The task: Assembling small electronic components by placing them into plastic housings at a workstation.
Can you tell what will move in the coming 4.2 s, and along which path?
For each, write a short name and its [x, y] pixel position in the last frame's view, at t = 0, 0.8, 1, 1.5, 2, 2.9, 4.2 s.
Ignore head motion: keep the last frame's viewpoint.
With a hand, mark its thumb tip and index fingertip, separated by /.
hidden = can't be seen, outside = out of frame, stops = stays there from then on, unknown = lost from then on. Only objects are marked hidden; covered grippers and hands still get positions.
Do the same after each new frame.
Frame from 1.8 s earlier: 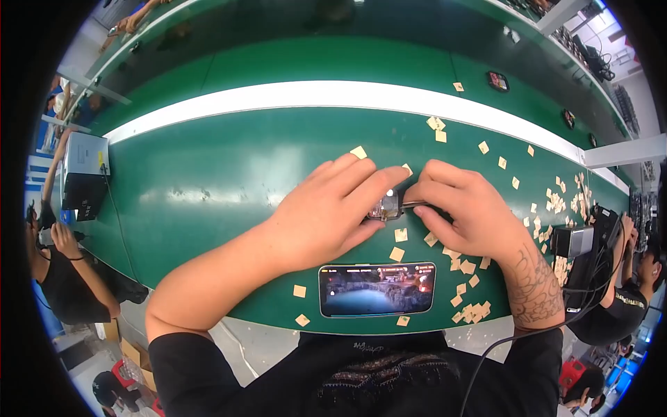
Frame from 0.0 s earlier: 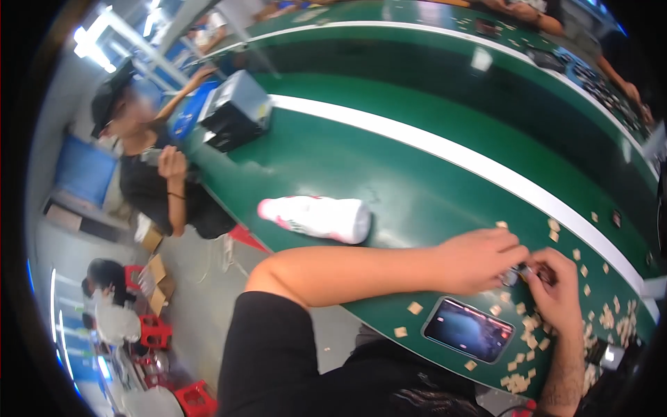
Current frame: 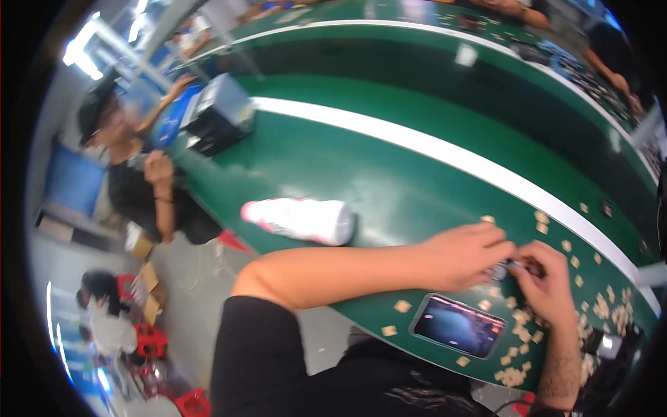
black smartwatch housing: [499, 271] [497, 266] [494, 264] [494, 266] [495, 253] [489, 255] [497, 253]
metal tweezers: [529, 266] [516, 269] [516, 266] [517, 267] [510, 260] [505, 259] [514, 261]
left hand: [484, 281]/[507, 258] [477, 277]/[490, 263] [477, 277]/[493, 257] [477, 276]/[494, 262] [466, 269]/[496, 240] unknown
right hand: [518, 271]/[519, 262] [500, 270]/[502, 255] [499, 270]/[501, 259] [501, 265]/[504, 255] [493, 271]/[501, 243] [487, 268]/[496, 243] [494, 273]/[506, 243]

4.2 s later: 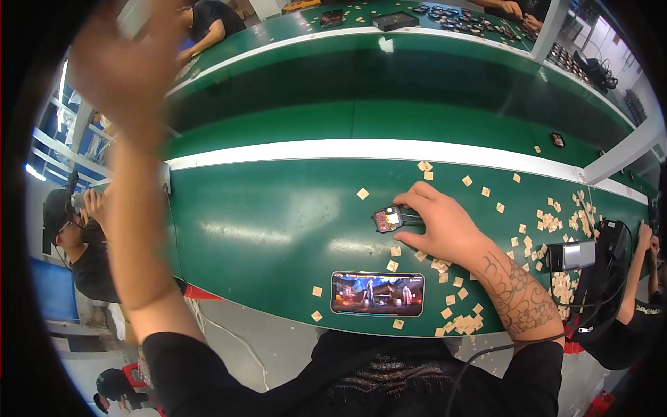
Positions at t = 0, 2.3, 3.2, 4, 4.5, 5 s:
black smartwatch housing: [388, 219] [409, 129] stops
metal tweezers: [415, 219] [412, 201] hidden [421, 212] stops
yellow and red drink bottle: hidden hidden [352, 286] [345, 311] [317, 333] [321, 325]
white bottle cap: hidden hidden [417, 224] [402, 304] [346, 336] [370, 315]
right hand: [401, 237]/[400, 206] [407, 212]/[400, 181] [378, 239]/[437, 255] [363, 338]/[416, 278] [364, 354]/[350, 329] [360, 330]/[367, 296]

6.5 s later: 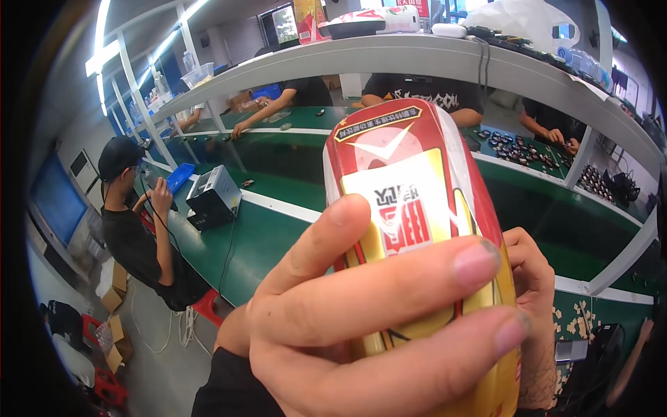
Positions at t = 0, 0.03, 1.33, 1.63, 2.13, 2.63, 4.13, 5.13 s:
yellow and red drink bottle: [422, 261] [419, 260] [402, 313] [394, 305] [436, 311] [456, 246] [469, 253] [446, 311]
white bottle cap: hidden hidden [486, 271] [486, 259] [485, 261] hidden hidden [516, 289]
left hand: [426, 358]/[409, 350] [421, 361]/[407, 356] [417, 333]/[398, 268] [406, 323]/[396, 269] [442, 343]/[453, 331] [442, 377]/[447, 328] [480, 343]/[483, 344] [430, 338]/[458, 261]
right hand: [474, 291]/[483, 265] [473, 290]/[482, 264] [472, 290]/[483, 250] [475, 279]/[482, 241] [474, 277]/[480, 248] [477, 277]/[484, 248] [486, 281]/[497, 252] [500, 341]/[506, 268]

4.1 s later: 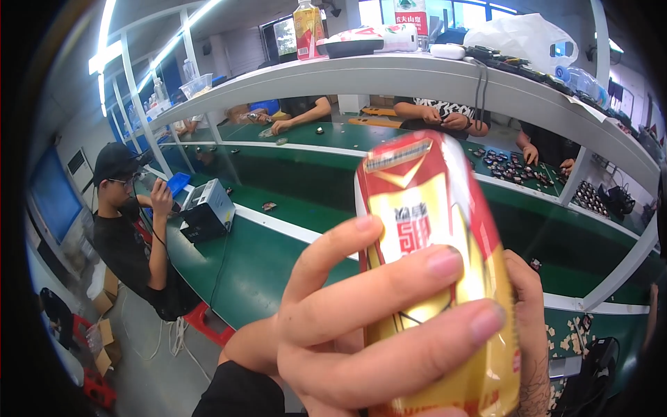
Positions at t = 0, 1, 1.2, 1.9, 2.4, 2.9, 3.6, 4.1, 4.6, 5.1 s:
yellow and red drink bottle: [438, 287] [431, 333] [420, 342] [400, 321] [416, 317] [417, 320] [410, 338] [405, 328] [410, 326] [397, 335]
white bottle cap: hidden [498, 311] [482, 313] [460, 287] [460, 295] [459, 303] [463, 319] [481, 284] [470, 293] [459, 302]
left hand: [451, 366]/[442, 370] [416, 358]/[442, 285] [398, 380]/[446, 305] [374, 342]/[428, 309] [396, 356]/[432, 288] [397, 352]/[433, 288] [375, 387]/[411, 295] [377, 369]/[399, 286] [387, 350]/[411, 274] [362, 358]/[362, 280]
right hand: [470, 303]/[481, 274] [483, 361]/[488, 291] [478, 353]/[486, 286] [473, 316]/[479, 302] [469, 281]/[481, 305] [452, 278]/[472, 308] [461, 330]/[469, 303] [489, 293]/[488, 288] [486, 295]/[488, 283] [465, 315]/[466, 304]

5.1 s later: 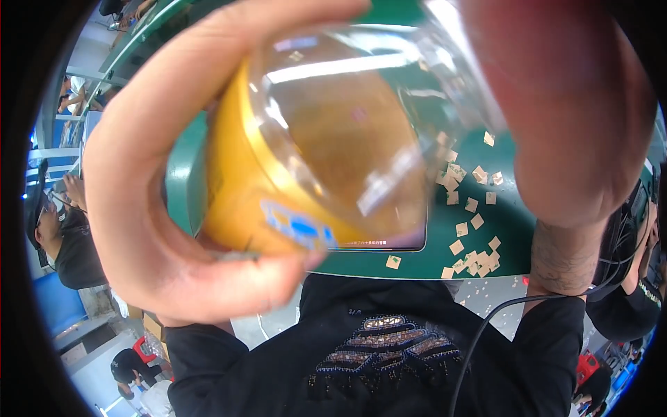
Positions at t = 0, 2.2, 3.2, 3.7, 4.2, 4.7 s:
black smartwatch housing: [156, 55] [156, 55] [233, 28] [348, 106] [340, 102] [337, 103]
metal tweezers: outside outside outside outside [264, 43] [289, 44]
right hand: [488, 67]/[475, 46] [456, 138]/[450, 94] [441, 89]/[429, 72] [440, 98]/[428, 87] [410, 122]/[404, 110] [421, 113]/[409, 105]

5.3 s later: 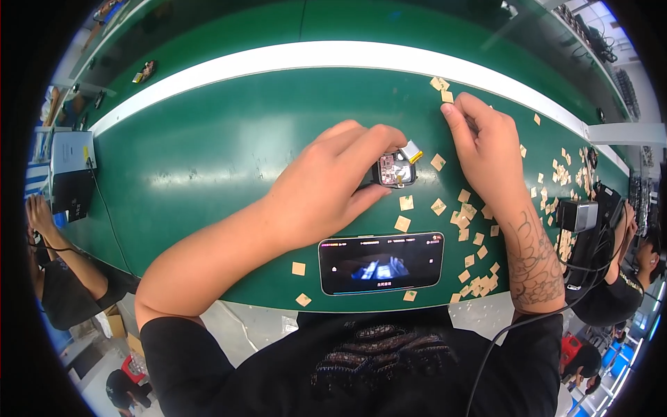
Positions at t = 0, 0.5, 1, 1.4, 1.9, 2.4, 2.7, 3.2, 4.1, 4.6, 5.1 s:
metal tweezers: [471, 125] [442, 149] [456, 163] [436, 174] [439, 174] [437, 179] [430, 190] [446, 168] [453, 165] [449, 160] [456, 158]
left hand: [379, 191]/[397, 145] [378, 196]/[397, 153] [378, 199]/[398, 177] [377, 199]/[397, 176] [382, 196]/[401, 163] [382, 196]/[398, 168] [380, 197]/[398, 174] [382, 195]/[400, 174] [393, 177]/[391, 163] [388, 176]/[387, 163] [388, 178]/[395, 161]
right hand: [443, 108]/[456, 121] [415, 165]/[410, 147] [433, 174]/[425, 158] [421, 179]/[413, 162] [413, 181]/[408, 163] [415, 178]/[409, 163] [411, 187]/[411, 179] [422, 172]/[419, 150] [410, 171]/[412, 164] stops

